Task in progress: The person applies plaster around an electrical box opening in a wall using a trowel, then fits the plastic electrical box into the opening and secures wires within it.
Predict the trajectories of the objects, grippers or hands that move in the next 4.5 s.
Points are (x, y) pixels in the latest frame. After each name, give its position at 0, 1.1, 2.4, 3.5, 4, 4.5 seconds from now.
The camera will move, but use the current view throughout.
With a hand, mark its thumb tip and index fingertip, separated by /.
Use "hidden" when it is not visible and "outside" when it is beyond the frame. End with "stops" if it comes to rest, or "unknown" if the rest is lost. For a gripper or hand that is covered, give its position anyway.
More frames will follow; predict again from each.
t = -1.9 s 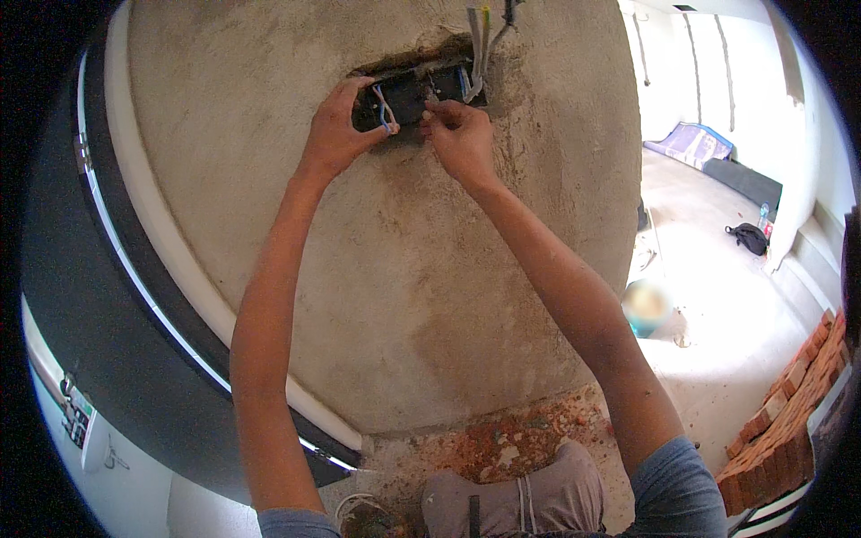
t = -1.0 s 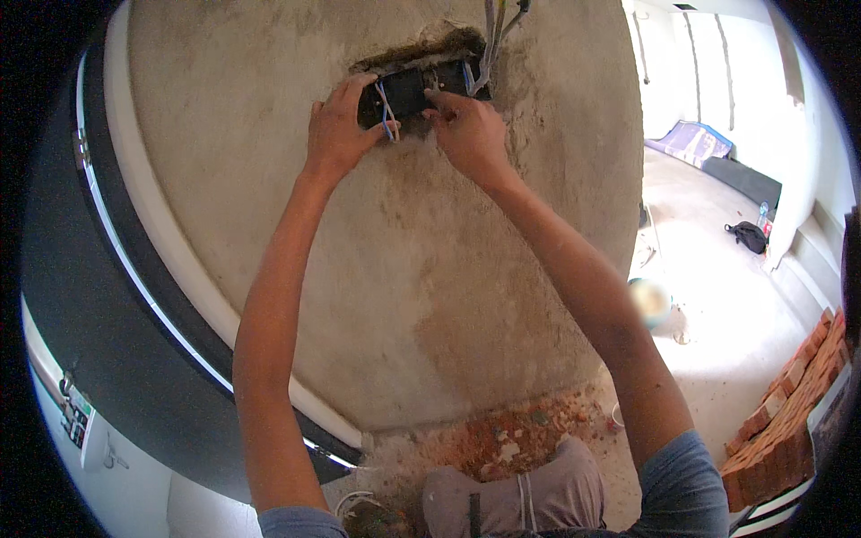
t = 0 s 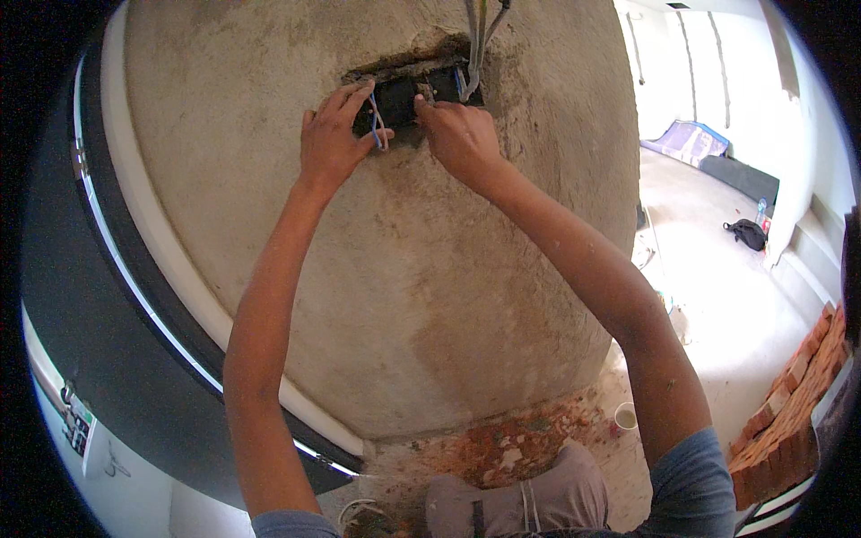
lump of grey mortar: hidden hidden hidden (478, 239) (390, 462) hidden
left hand: (390, 133)/(370, 81) (391, 128)/(371, 83) (391, 128)/(372, 81) (389, 115)/(371, 64) (293, 392)/(247, 339) outside
right hand: (429, 121)/(419, 102) (398, 139)/(391, 127) (440, 170)/(427, 107) (503, 231)/(486, 224) (390, 445)/(382, 454) (345, 449)/(335, 443)

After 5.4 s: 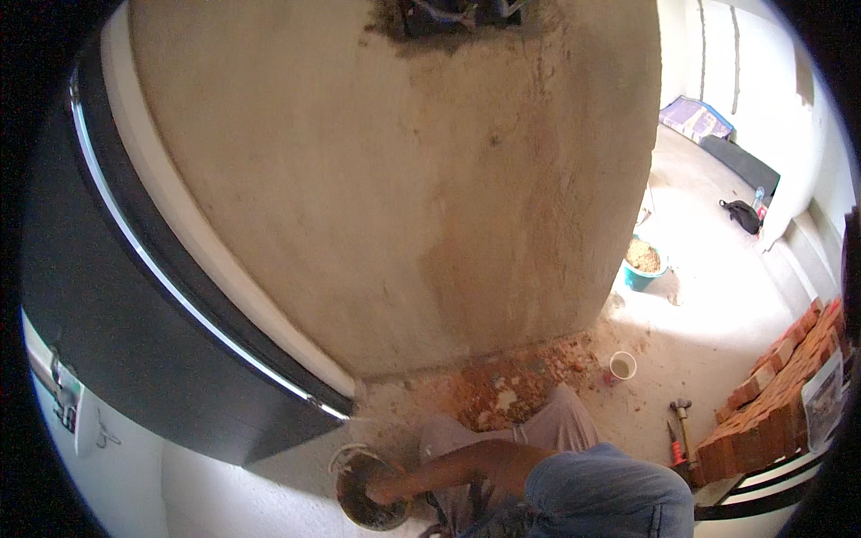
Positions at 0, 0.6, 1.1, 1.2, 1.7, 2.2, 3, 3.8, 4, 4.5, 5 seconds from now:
steel trowel with wooden handle: (369, 483) (379, 469) (393, 469) (382, 469) (380, 479) (534, 236) (527, 26) (550, 42) (544, 44) (539, 37) (533, 45)
left hand: (448, 528)/(446, 520) (463, 530)/(458, 527) (469, 530)/(457, 524) (467, 530)/(456, 524) (466, 533)/(453, 524) (353, 287)/(343, 278) (433, 37)/outside (433, 37)/outside (432, 37)/outside (429, 38)/outside (424, 37)/outside
right hand: (397, 446)/(388, 437) (393, 475)/(380, 467) (408, 468)/(397, 452) (399, 469)/(388, 451) (382, 478)/(371, 463) (511, 304)/(516, 279) (482, 40)/(503, 14) (492, 43)/(510, 18) (488, 43)/(505, 19) (490, 40)/(509, 15) (484, 44)/(502, 16)

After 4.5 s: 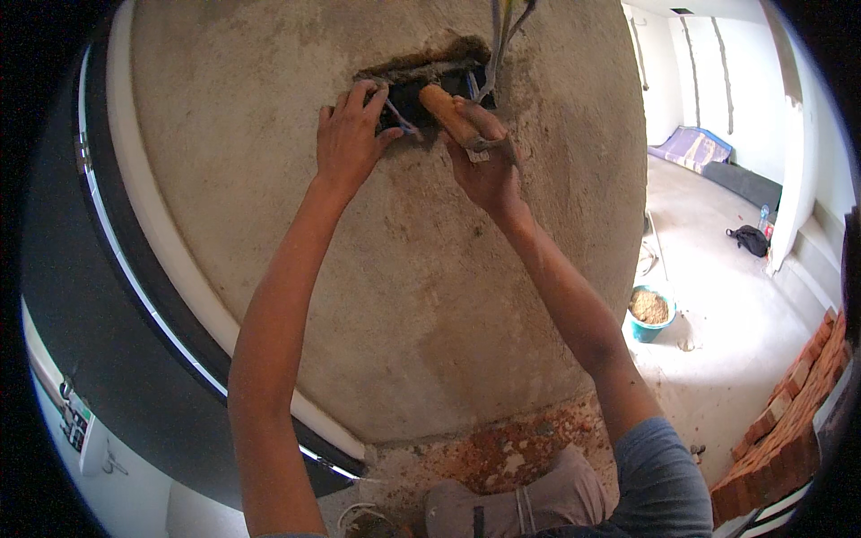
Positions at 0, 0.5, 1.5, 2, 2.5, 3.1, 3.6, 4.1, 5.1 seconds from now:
steel trowel with wooden handle: (479, 145) (475, 153) (473, 262) (455, 188) (491, 146) (516, 136) (524, 216) (393, 533) (557, 253)
left hand: (395, 130)/(382, 88) (390, 130)/(381, 87) (379, 129)/(382, 88) (375, 127)/(380, 85) (386, 130)/(379, 88) (382, 133)/(379, 87) (369, 132)/(354, 91) unknown
right hand: (448, 133)/(463, 105) (443, 138)/(456, 106) (510, 280)/(504, 261) (482, 202)/(479, 195) (527, 143)/(529, 142) (556, 128)/(561, 127) (570, 210)/(564, 190) (431, 515)/(418, 504) (511, 209)/(526, 187)

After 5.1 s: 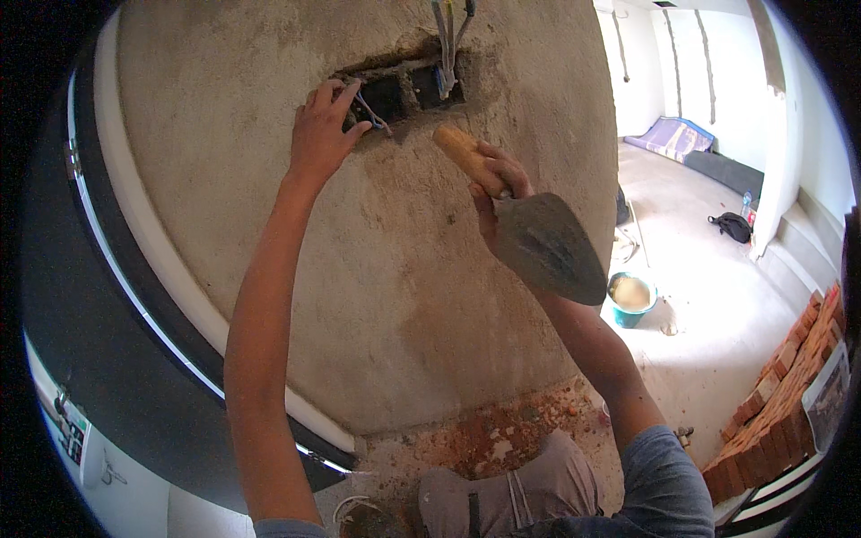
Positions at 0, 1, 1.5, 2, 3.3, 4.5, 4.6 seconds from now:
steel trowel with wooden handle: (522, 222) (540, 400) (571, 235) (458, 176) (467, 344) (478, 203) (512, 221)
left hand: (363, 124)/(355, 82) (380, 119)/(371, 78) (370, 126)/(370, 80) stops
right hand: (476, 183)/(489, 161) (552, 404)/(553, 391) (524, 202)/(534, 172) (421, 144)/(419, 119) (485, 358)/(481, 343) (511, 219)/(514, 205) (537, 228)/(542, 214)

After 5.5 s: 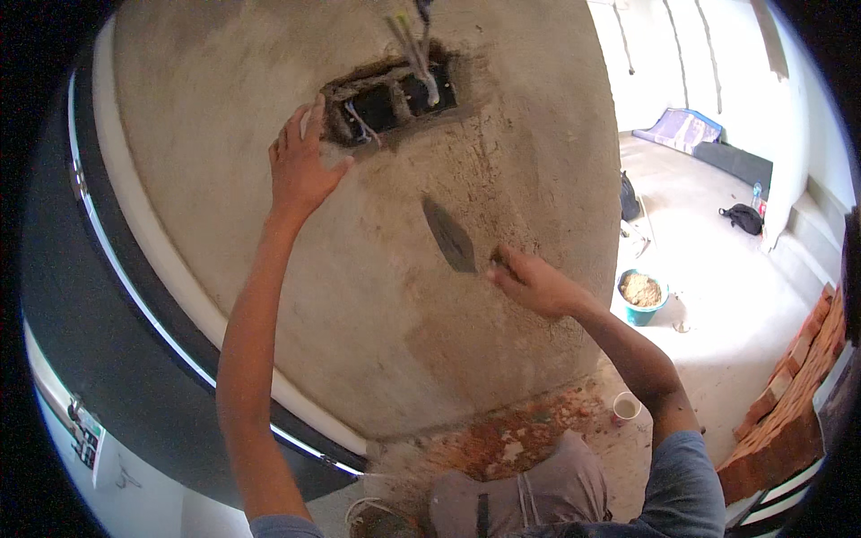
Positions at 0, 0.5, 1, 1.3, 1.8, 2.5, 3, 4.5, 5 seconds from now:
steel trowel with wooden handle: (463, 252) (542, 450) (465, 361) (335, 153) (246, 12) (240, 89) (231, 93) (95, 206) (142, 352)
left hand: (347, 157)/(321, 99) (326, 219)/(291, 175) (316, 224)/(292, 186) (250, 105)/(240, 68) outside outside outside unknown
right hand: (497, 280)/(502, 260) (580, 438)/(586, 432) (535, 399)/(531, 383) (479, 420)/(487, 414) (309, 259)/(310, 272) (289, 167)/(295, 186) (277, 156)/(286, 175) outside outside

